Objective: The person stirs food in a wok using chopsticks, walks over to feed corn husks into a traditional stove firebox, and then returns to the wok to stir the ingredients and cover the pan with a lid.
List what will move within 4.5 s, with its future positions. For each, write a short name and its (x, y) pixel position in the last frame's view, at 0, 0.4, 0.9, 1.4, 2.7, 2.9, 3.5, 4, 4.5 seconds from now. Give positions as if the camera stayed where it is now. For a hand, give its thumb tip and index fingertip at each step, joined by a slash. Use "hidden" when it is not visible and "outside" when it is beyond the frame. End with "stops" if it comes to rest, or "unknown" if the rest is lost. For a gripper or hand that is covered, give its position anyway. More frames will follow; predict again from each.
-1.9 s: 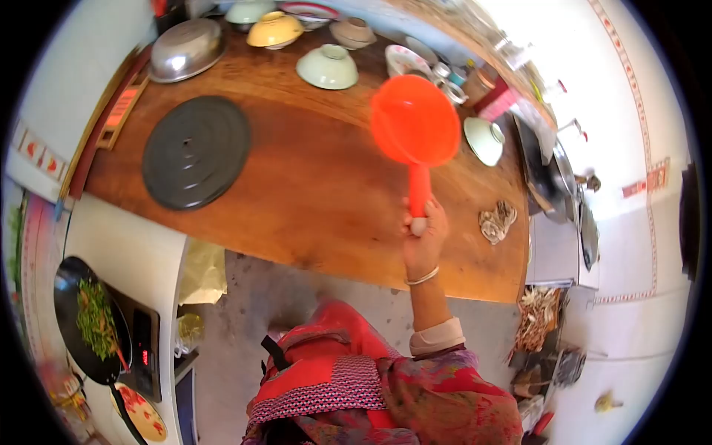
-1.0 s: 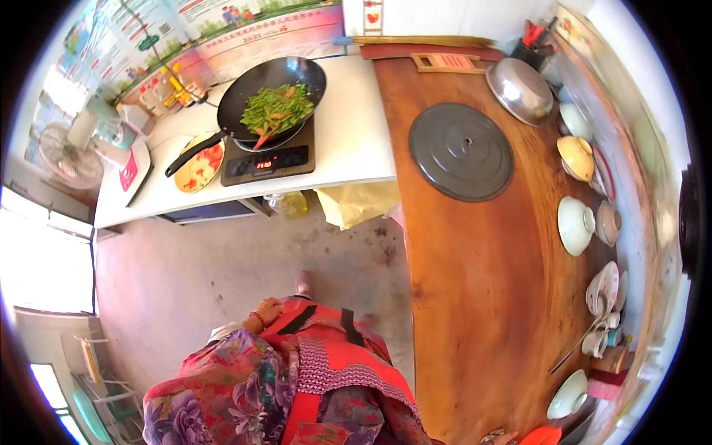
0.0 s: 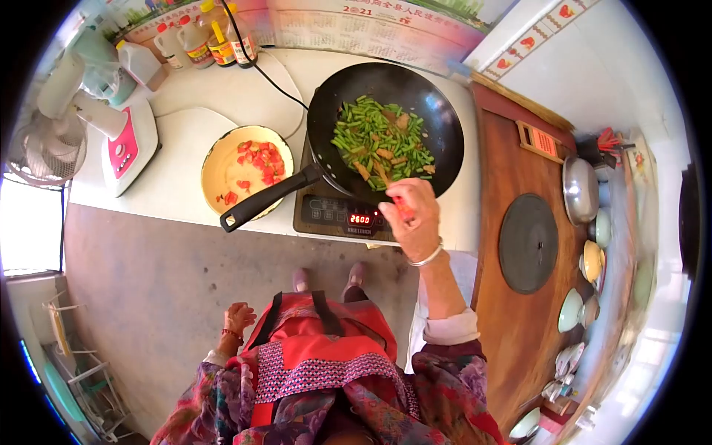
pair of wooden chopsticks with red ends: (393, 192) (405, 193) (395, 144) (423, 131) (446, 127) (437, 105) (400, 109) (455, 130) (457, 149)
left hand: (245, 305)/(247, 304) (271, 313)/(273, 312) (273, 313)/(276, 311) (266, 319)/(268, 319) (264, 316)/(263, 313) (264, 315)/(263, 313) (262, 321)/(262, 319) (259, 314)/(260, 313) (259, 314)/(260, 313)
right hand: (385, 208)/(394, 194) (407, 194)/(414, 182) (400, 138)/(401, 136) (426, 119)/(424, 122) (446, 112)/(443, 116) (444, 91)/(441, 94) (397, 91)/(395, 98) (453, 113)/(448, 114) (463, 128)/(458, 131)

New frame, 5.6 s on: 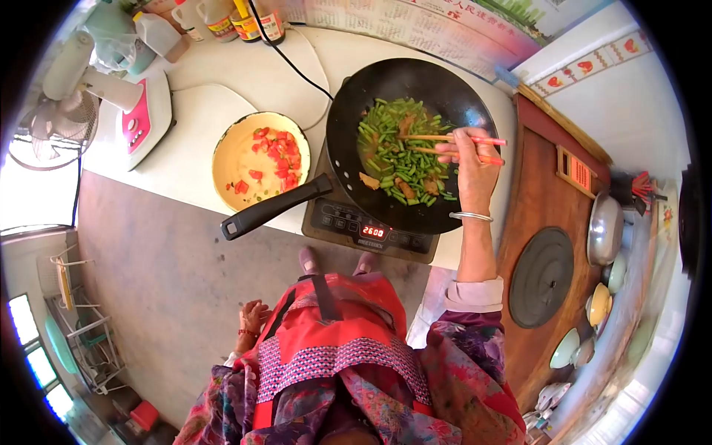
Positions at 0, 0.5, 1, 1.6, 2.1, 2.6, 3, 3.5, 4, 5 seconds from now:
pair of wooden chopsticks with red ends: (454, 146) (455, 121) (422, 106) (465, 114) (490, 159) (461, 194) (453, 193) (455, 185) (502, 202) (471, 162)
right hand: (467, 129)/(461, 130) (459, 103)/(454, 105) (427, 93)/(422, 96) (467, 107)/(464, 107) (497, 151)/(492, 149) (468, 178)/(462, 177) (455, 177)/(449, 179) (460, 175)/(458, 179) (503, 183)/(499, 185) (489, 144)/(485, 145)

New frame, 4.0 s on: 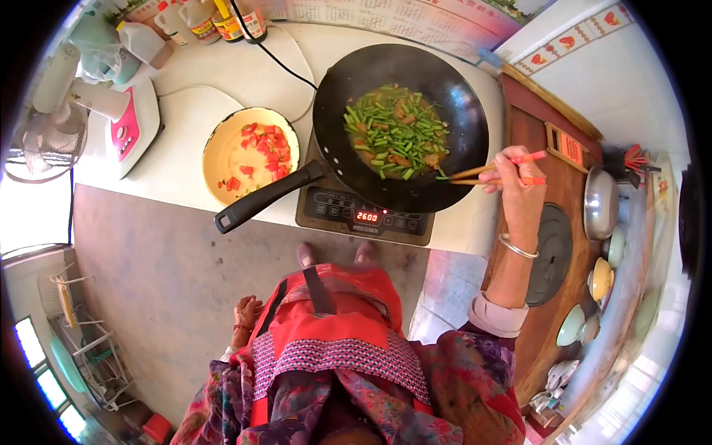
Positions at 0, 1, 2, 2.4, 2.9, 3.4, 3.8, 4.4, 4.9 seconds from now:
pair of wooden chopsticks with red ends: (493, 174) (459, 137) (453, 125) (480, 156) (489, 157) (471, 145) (479, 148) (489, 156) (485, 170)
left hand: (252, 298)/(255, 296) (251, 301)/(255, 298) (252, 300)/(255, 298) (255, 299)/(257, 296) (261, 296)/(263, 293) (269, 305)/(269, 298) (267, 299)/(269, 296) (272, 298)/(273, 294) (273, 294)/(274, 291)
right hand: (492, 154)/(488, 157) (475, 118)/(471, 120) (469, 113)/(464, 112) (491, 144)/(485, 143) (497, 147)/(490, 146) (483, 134)/(478, 135) (492, 138)/(486, 138) (500, 146)/(494, 145) (500, 159)/(493, 158)

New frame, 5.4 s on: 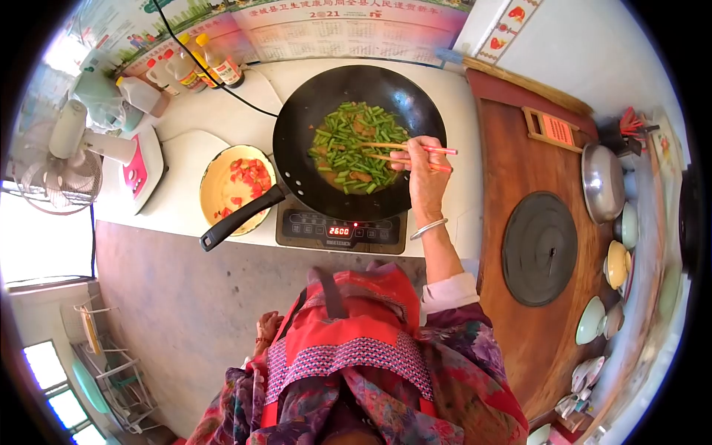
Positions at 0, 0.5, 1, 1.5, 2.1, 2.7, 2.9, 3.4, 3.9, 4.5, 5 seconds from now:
pair of wooden chopsticks with red ends: (408, 154) (392, 152) (380, 122) (404, 132) (438, 181) (573, 250) (559, 251) (602, 214) (428, 71) (377, 95) (381, 102)
round dark metal lid: (540, 248) (540, 248) (540, 248) (540, 248) (540, 248) (540, 248) (540, 247) (538, 212) (384, 126) (355, 135) (352, 140)
left hand: (278, 316)/(277, 311) (274, 308)/(277, 304) (274, 315)/(277, 313) (273, 313)/(277, 311) (276, 307)/(277, 304) (278, 306)/(278, 300) (278, 300)/(280, 298) (280, 300)/(283, 299) (265, 310)/(269, 309) (254, 312)/(259, 311) (255, 314)/(259, 313)
right hand: (418, 140)/(414, 142) (394, 138)/(389, 140) (386, 108)/(382, 110) (408, 119)/(403, 121) (446, 166)/(441, 168) (569, 248)/(574, 249) (555, 255)/(560, 258) (584, 212)/(585, 216) (412, 76)/(428, 78) (366, 102)/(377, 101) (365, 111)/(376, 114)

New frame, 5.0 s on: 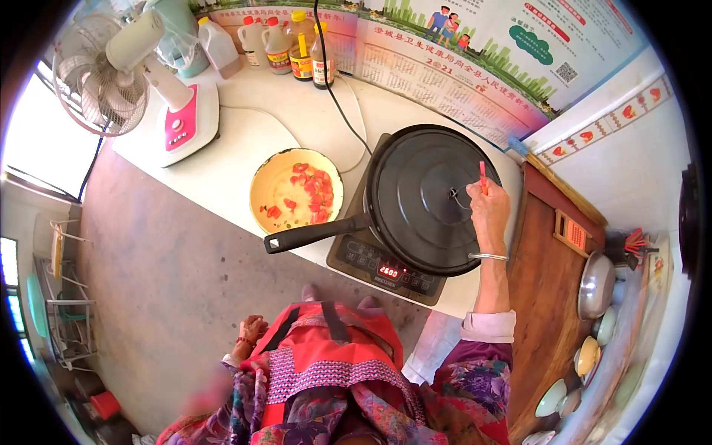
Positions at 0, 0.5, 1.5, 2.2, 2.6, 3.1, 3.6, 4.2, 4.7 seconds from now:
pair of wooden chopsticks with red ends: (484, 184) (501, 226) (285, 217) (286, 231) hidden hidden hidden hidden hidden
left hand: (260, 317)/(263, 317) (256, 304)/(259, 304) (237, 320)/(240, 318) (285, 403)/(284, 402) (299, 413)/(299, 411) (279, 434)/(280, 430) (295, 444)/(294, 442) (313, 444)/(312, 443) outside
right hand: (470, 186)/(474, 190) (502, 193)/(492, 205) (284, 236)/(283, 221) (302, 241)/(296, 234) (277, 325)/(267, 321) (254, 425)/(251, 421) (245, 398)/(247, 393) (204, 388)/(206, 385) (224, 438)/(224, 436)

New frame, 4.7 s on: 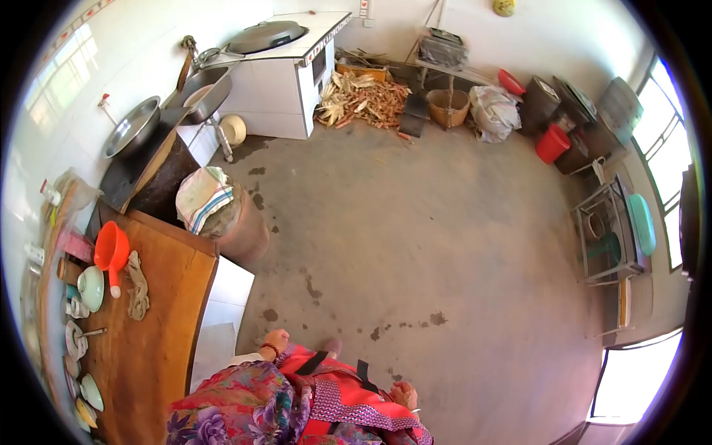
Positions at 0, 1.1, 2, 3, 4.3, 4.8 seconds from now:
left hand: (285, 338)/(288, 337) (302, 270)/(301, 271) (304, 189)/(303, 192) (305, 48)/(304, 47) (325, 34)/(323, 31) (323, 34)/(320, 34)
right hand: (394, 389)/(395, 386) (418, 225)/(417, 225) (401, 131)/(401, 133) (387, 89)/(387, 92) (360, 67)/(360, 69) (335, 83)/(335, 85)

